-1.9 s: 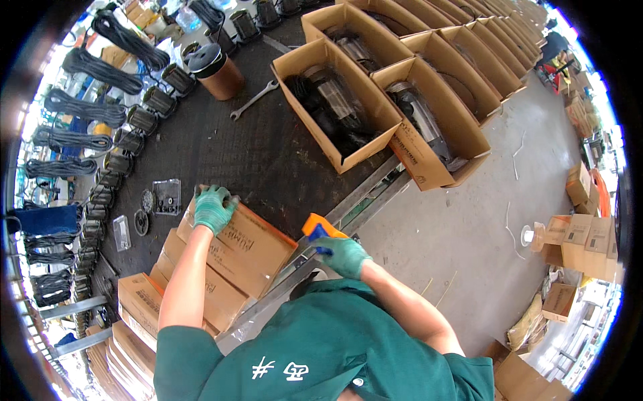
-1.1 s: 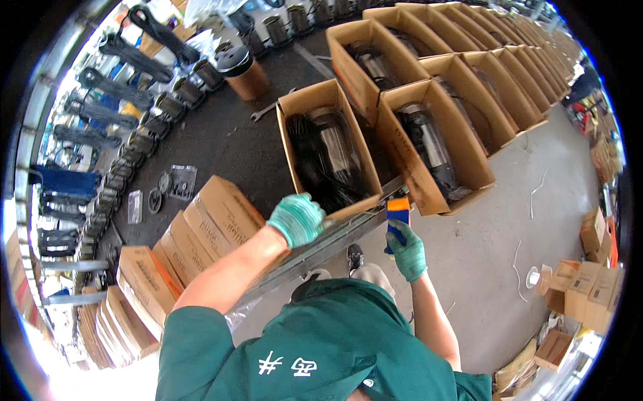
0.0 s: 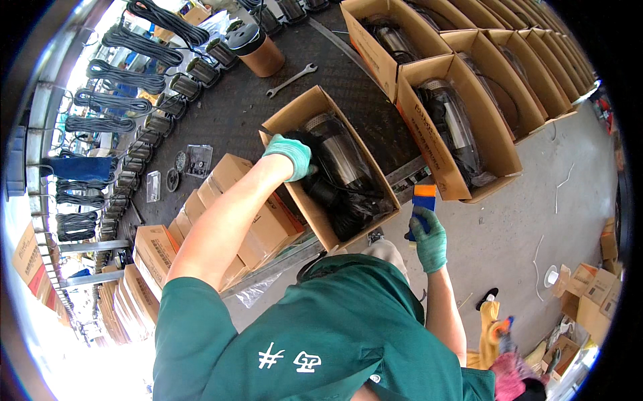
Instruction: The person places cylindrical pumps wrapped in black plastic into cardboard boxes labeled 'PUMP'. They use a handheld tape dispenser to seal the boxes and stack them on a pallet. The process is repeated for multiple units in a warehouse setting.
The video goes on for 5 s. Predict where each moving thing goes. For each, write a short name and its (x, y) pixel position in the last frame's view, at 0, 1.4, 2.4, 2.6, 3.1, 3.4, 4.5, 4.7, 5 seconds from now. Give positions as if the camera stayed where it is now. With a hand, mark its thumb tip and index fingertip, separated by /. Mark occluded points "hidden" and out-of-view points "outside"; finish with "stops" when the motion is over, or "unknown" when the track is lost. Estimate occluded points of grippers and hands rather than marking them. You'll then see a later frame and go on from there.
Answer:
orange and blue tape dispenser: (422, 206) (417, 188) (407, 170) (401, 176) (402, 177) (419, 174) (366, 193) (361, 193) (357, 192)
cardboard pump box: (332, 168) (332, 167) (337, 171) (341, 171) (347, 172) (353, 179) (330, 178) (330, 178) (342, 179)
left hand: (313, 169)/(298, 162) (337, 203)/(327, 182) (303, 147)/(305, 144) (306, 145)/(307, 146) (325, 126)/(327, 110) (318, 143)/(319, 125) (345, 167)/(354, 171) (292, 122)/(290, 120) (305, 139)/(307, 137)
right hand: (412, 221)/(413, 211) (383, 226)/(402, 195) (391, 210)/(386, 175) (384, 214)/(378, 184) (397, 223)/(383, 194) (417, 218)/(406, 188) (366, 208)/(375, 181) (359, 204)/(369, 180) (354, 200)/(366, 181)

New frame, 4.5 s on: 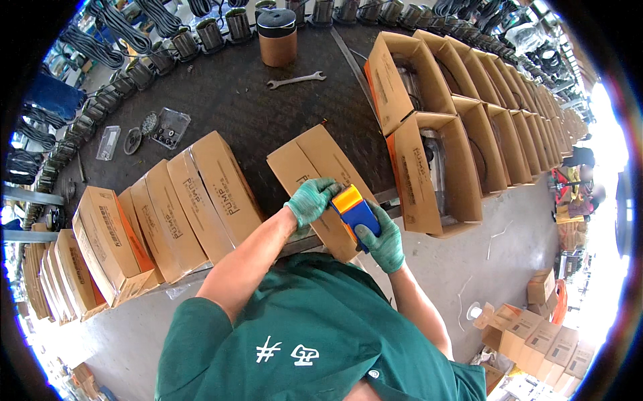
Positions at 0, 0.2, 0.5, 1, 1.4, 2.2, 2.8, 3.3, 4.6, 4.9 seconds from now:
orange and blue tape dispenser: (355, 212) (350, 210) (346, 208) (395, 286) (377, 250) (415, 261) (447, 227) (424, 213) (439, 201) (439, 202)
cardboard pump box: (321, 188) (321, 188) (319, 191) (326, 190) (321, 186) (289, 192) (313, 177) stops
cardboard pump box: (434, 173) (434, 173) (434, 173) (434, 173) (434, 173) (434, 173) (417, 178) (361, 178) (378, 177) (376, 178)
left hand: (336, 182)/(339, 187) (294, 122)/(288, 119) (289, 142)/(289, 140) (355, 232)/(371, 216) (381, 239)/(397, 218) (326, 151)/(315, 147) (368, 154)/(365, 138) (311, 156)/(304, 124) (356, 208)/(358, 173) (346, 192)/(343, 161)
right hand: (356, 225)/(363, 202) (350, 221)/(357, 200) (346, 216)/(354, 200) (395, 293)/(402, 275) (371, 252)/(372, 240) (401, 273)/(414, 257) (437, 227)/(440, 217) (416, 232)/(416, 215) (414, 233)/(421, 208) (414, 231)/(420, 209)

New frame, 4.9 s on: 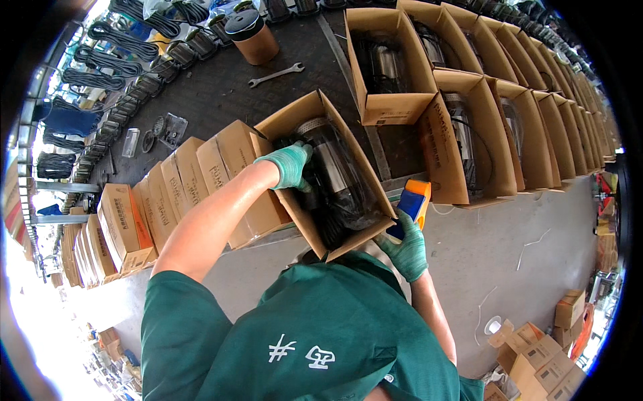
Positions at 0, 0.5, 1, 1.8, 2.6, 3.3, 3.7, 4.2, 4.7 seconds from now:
orange and blue tape dispenser: (412, 206) (411, 204) (410, 205) (411, 198) (410, 189) (409, 193) (397, 183) (399, 186) (413, 174)
cardboard pump box: (325, 175) (324, 176) (323, 175) (325, 173) (325, 172) (325, 173) (321, 178) (325, 177) (341, 169)
left hand: (305, 189)/(308, 156) (304, 187)/(310, 162) (303, 190)/(306, 155) (315, 212)/(321, 167) (324, 211)/(319, 187) (296, 122)/(288, 111) (299, 157)/(303, 148) (335, 183)/(329, 157) (318, 136)/(321, 119)
right hand: (375, 237)/(387, 212) (375, 237)/(389, 209) (372, 242)/(387, 212) (373, 232)/(386, 205) (368, 221)/(389, 200) (375, 222)/(390, 198) (379, 225)/(370, 191) (388, 227)/(369, 203) (405, 198)/(416, 167)

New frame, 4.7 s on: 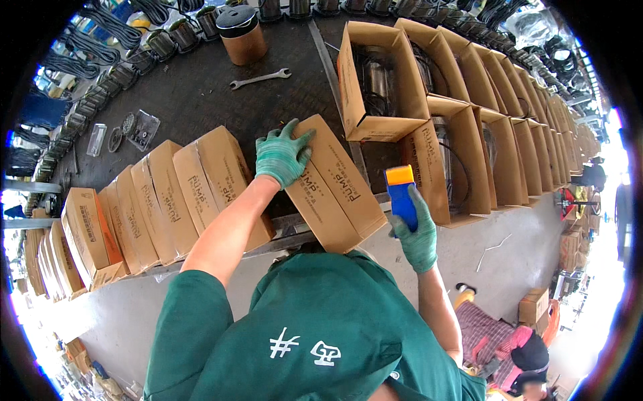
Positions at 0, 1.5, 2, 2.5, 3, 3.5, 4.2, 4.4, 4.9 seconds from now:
orange and blue tape dispenser: (402, 195) (346, 204) (389, 274) (377, 262) (353, 217) (399, 245) (406, 232) (374, 205) (373, 205)
cardboard pump box: (330, 185) (316, 183) (326, 184) (321, 176) (287, 177) (290, 170) stops
cardboard pump box: (380, 82) (380, 82) (380, 82) (380, 82) (380, 82) (383, 80) (380, 165) (388, 165) (388, 172)
left hand: (306, 149)/(309, 132) (284, 112)/(283, 109) (303, 123)/(304, 110) (375, 240)/(398, 219) (323, 172)/(321, 164) (378, 122)/(366, 107) (371, 236)/(364, 225) (352, 155)/(353, 144) (392, 125)/(360, 131)
right hand: (393, 218)/(405, 189) (346, 216)/(356, 194) (387, 285)/(395, 263) (362, 262)/(366, 246) (338, 231)/(339, 217) (381, 259)/(388, 247) (402, 263)/(413, 227) (370, 236)/(380, 201) (369, 231)/(378, 201)

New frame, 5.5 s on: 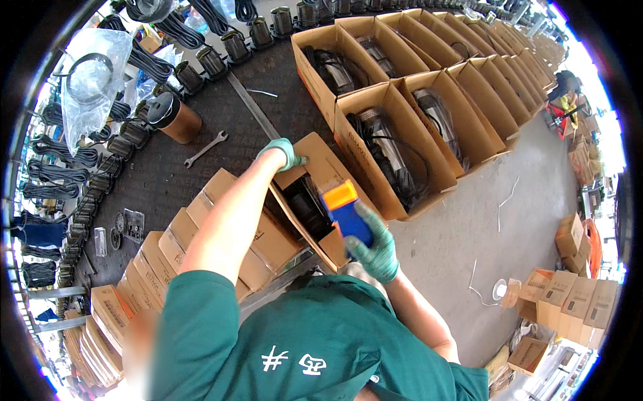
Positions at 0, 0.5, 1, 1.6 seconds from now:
orange and blue tape dispenser: (347, 213) (358, 199) (351, 215) (347, 215)
left hand: (309, 159)/(290, 154) (304, 165)/(304, 144) (317, 167)/(325, 156) (322, 176)/(323, 176)
right hand: (348, 240)/(356, 204) (361, 210)/(371, 182) (353, 228)/(364, 200) (348, 231)/(359, 202)

